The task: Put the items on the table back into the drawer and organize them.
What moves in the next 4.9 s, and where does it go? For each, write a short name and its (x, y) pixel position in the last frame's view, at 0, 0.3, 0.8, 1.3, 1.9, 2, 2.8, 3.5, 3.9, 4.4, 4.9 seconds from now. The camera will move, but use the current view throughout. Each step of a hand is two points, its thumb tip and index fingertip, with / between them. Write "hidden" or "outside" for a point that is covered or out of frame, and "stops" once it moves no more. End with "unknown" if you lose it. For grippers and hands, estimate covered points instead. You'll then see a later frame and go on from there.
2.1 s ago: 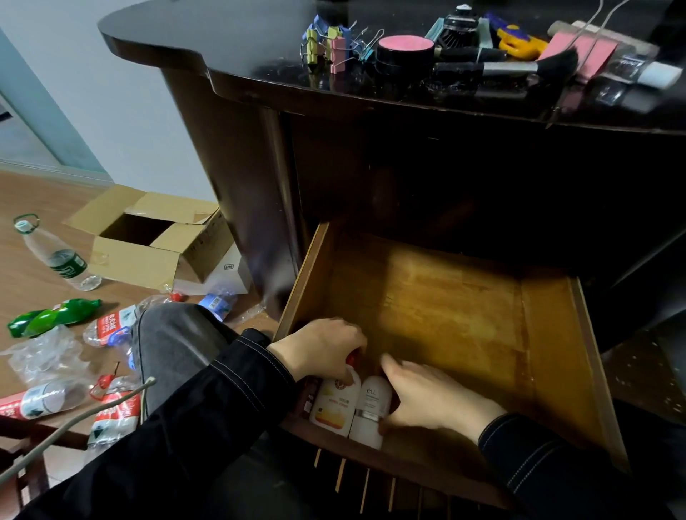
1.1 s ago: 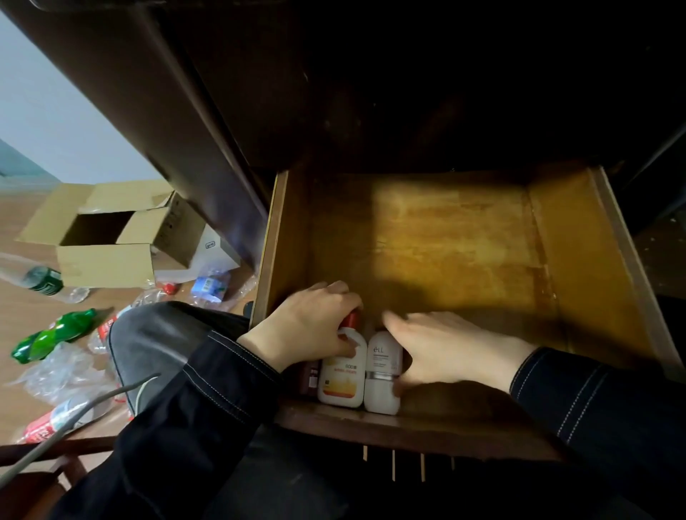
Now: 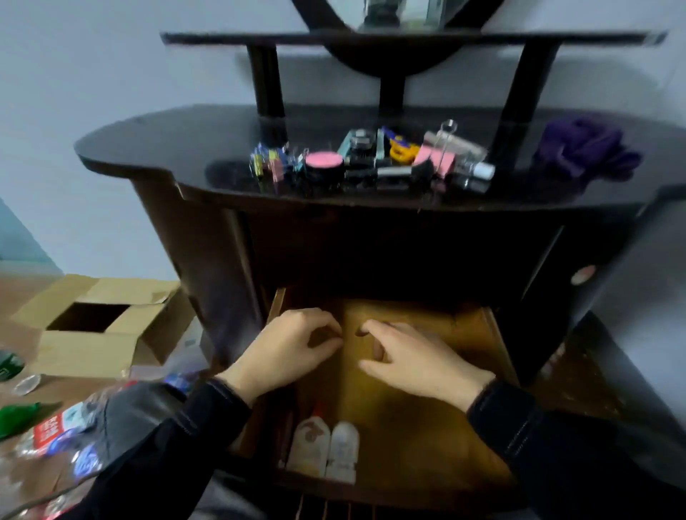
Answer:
mint green pen: (381, 146) (381, 146) (381, 146) (380, 136) (339, 105) (324, 100) (277, 102) (351, 205) (383, 279) (398, 335) (387, 363)
light blue pen: (345, 145) (345, 145) (345, 145) (345, 145) (345, 145) (345, 145) (336, 135) (436, 187) (443, 275) (431, 363) (441, 358)
left hand: (342, 340)/(345, 333) (313, 203)/(321, 198) (343, 147)/(327, 156) (338, 151)/(331, 152) (318, 124)/(299, 74) (316, 118)/(304, 78) (277, 103)/(280, 132) (357, 220)/(361, 240) (397, 297)/(390, 311) (413, 329)/(414, 341) (393, 336)/(398, 338)
right hand: (352, 360)/(354, 325) (371, 181)/(369, 180) (374, 147)/(373, 153) (376, 153)/(380, 139) (358, 87)/(349, 72) (327, 72)/(317, 53) (326, 132)/(341, 125) (435, 206)/(438, 196) (462, 294)/(452, 278) (428, 357)/(423, 341) (438, 354)/(443, 341)

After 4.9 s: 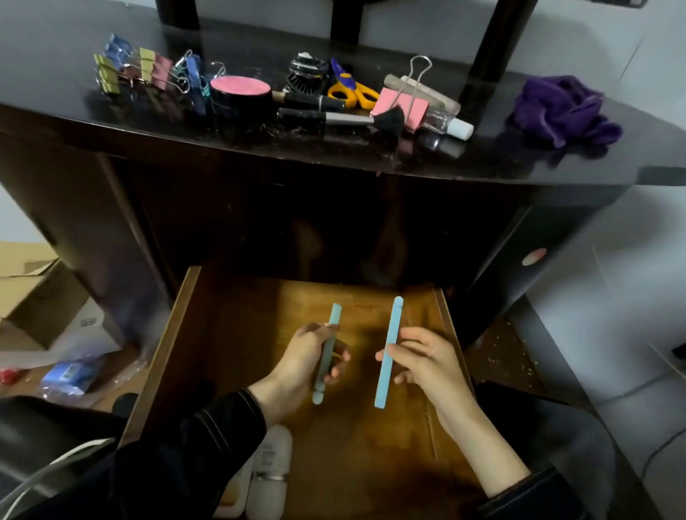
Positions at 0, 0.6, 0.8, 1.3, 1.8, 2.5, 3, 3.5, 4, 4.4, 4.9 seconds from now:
mint green pen: (327, 354) (331, 363) (334, 371) (336, 373) (336, 369) (333, 369) (342, 365) (358, 337) (359, 388) (374, 389) (414, 419)
light blue pen: (389, 353) (395, 405) (407, 419) (406, 415) (401, 416) (428, 443) stops
left hand: (336, 326)/(341, 327) (347, 339)/(346, 346) (351, 345)/(351, 352) (353, 347)/(355, 353) (352, 343)/(354, 350) (351, 343)/(353, 349) (352, 355)/(354, 345) (351, 331)/(345, 324) (373, 370)/(371, 376) (374, 399)/(368, 389) (348, 415)/(344, 406)
right hand: (386, 347)/(392, 330) (395, 396)/(375, 349) (404, 404)/(386, 377) (405, 395)/(384, 352) (399, 393)/(386, 358) (421, 394)/(413, 375) (391, 355)/(381, 326) (375, 356)/(386, 354) (367, 333)/(364, 317) (388, 346)/(386, 346) (409, 358)/(403, 365)

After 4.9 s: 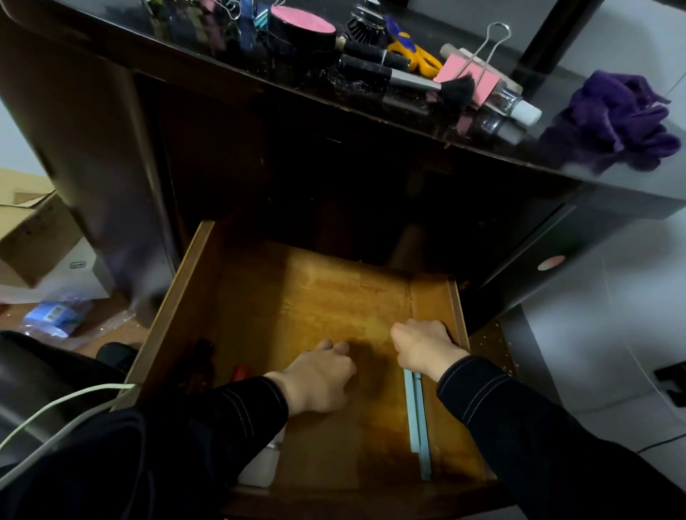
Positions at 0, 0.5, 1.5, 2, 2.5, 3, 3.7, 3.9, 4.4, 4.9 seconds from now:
mint green pen: (412, 405) (411, 414) (415, 432) (431, 428) stops
black stapler: (366, 21) (366, 21) (366, 21) (366, 21) (366, 21) (366, 10) outside outside outside outside
orange and blue scissors: (411, 50) (411, 50) (411, 50) (411, 50) (411, 50) (411, 50) (411, 50) (411, 50) (379, 34) outside
left hand: (346, 393)/(342, 383) (347, 390)/(340, 380) (346, 391)/(342, 379) (361, 358)/(366, 338) (481, 152)/(521, 126) outside outside outside outside outside
right hand: (411, 345)/(405, 351) (403, 378)/(404, 357) (409, 404)/(412, 371) (395, 377)/(403, 354) (589, 81)/(594, 87) (500, 85)/(495, 62) (568, 37)/(590, 0) outside (410, 31)/(386, 24) outside

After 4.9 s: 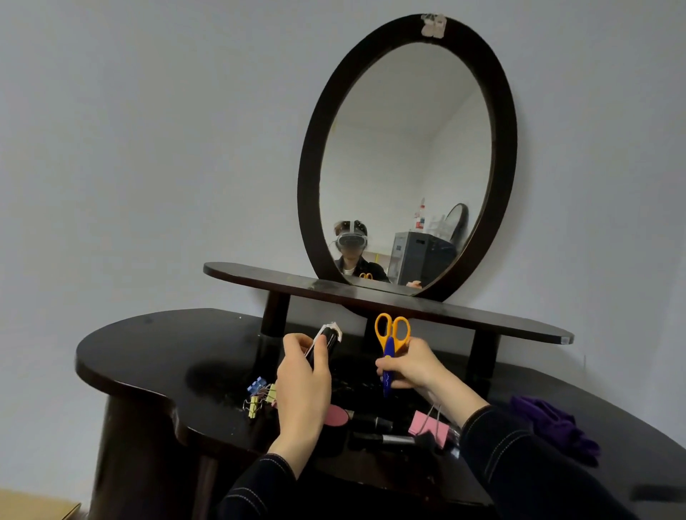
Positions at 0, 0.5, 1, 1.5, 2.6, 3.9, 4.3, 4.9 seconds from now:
black stapler: (324, 342) (350, 376) outside outside outside outside outside outside
orange and blue scissors: (390, 346) (433, 381) outside outside outside outside outside outside
left hand: (320, 336)/(315, 345) (402, 386)/(378, 400) outside outside outside outside outside outside
right hand: (379, 363)/(384, 356) (434, 346)/(423, 365) outside outside outside outside outside outside

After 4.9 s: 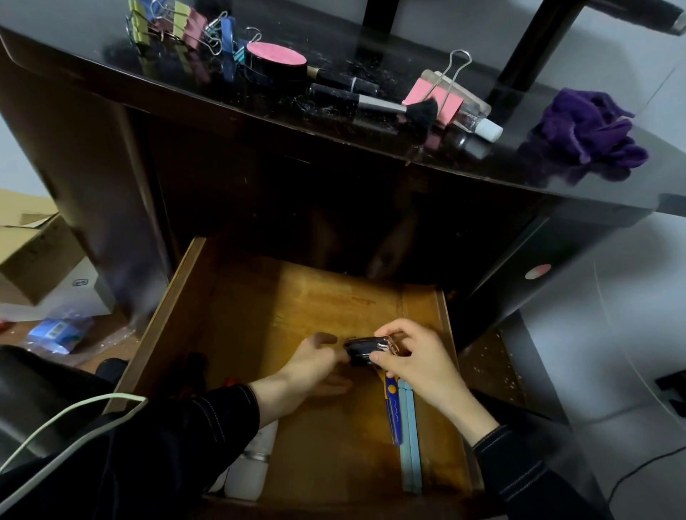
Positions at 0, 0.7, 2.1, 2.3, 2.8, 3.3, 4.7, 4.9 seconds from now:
black stapler: (368, 351) (350, 391) (368, 442) (371, 451) (375, 458) (381, 458) stops
left hand: (349, 354)/(343, 345) (356, 392)/(353, 360) (367, 451)/(365, 394) (372, 459)/(368, 402) (373, 469)/(370, 412) (378, 466)/(376, 409) stops
right hand: (371, 355)/(376, 336) (414, 345)/(412, 341) (395, 385)/(399, 366) (397, 375)/(400, 369) (398, 372)/(401, 373) (402, 375)/(403, 373) (398, 421)/(388, 351) (398, 422)/(392, 357)

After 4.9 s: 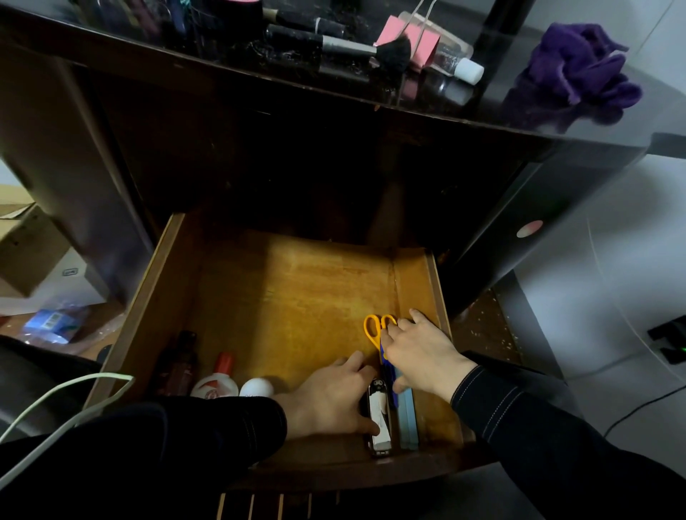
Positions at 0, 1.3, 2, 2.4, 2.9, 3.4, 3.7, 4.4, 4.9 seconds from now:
black cosmetic tube with silvery cap: (305, 21) (305, 21) (305, 21) (305, 21) (283, 1) outside outside outside (371, 16)
black and silver makeup brush: (341, 45) (341, 45) (341, 45) (341, 45) (341, 45) (341, 45) (341, 45) (341, 45) outside
pair of pale cosmetic tubes: (441, 34) (441, 34) (441, 34) (441, 34) (441, 34) (441, 34) (441, 34) (451, 13) (513, 2)
left hand: (376, 427)/(370, 375) (331, 166)/(324, 179) (273, 0)/outside (253, 11)/outside (247, 10)/outside outside outside outside (384, 41)/(352, 34)
right hand: (393, 384)/(385, 323) (392, 108)/(385, 106) (356, 63)/(352, 76) (422, 30)/outside (306, 3)/outside outside outside (443, 33)/(463, 28) (491, 16)/(496, 6)

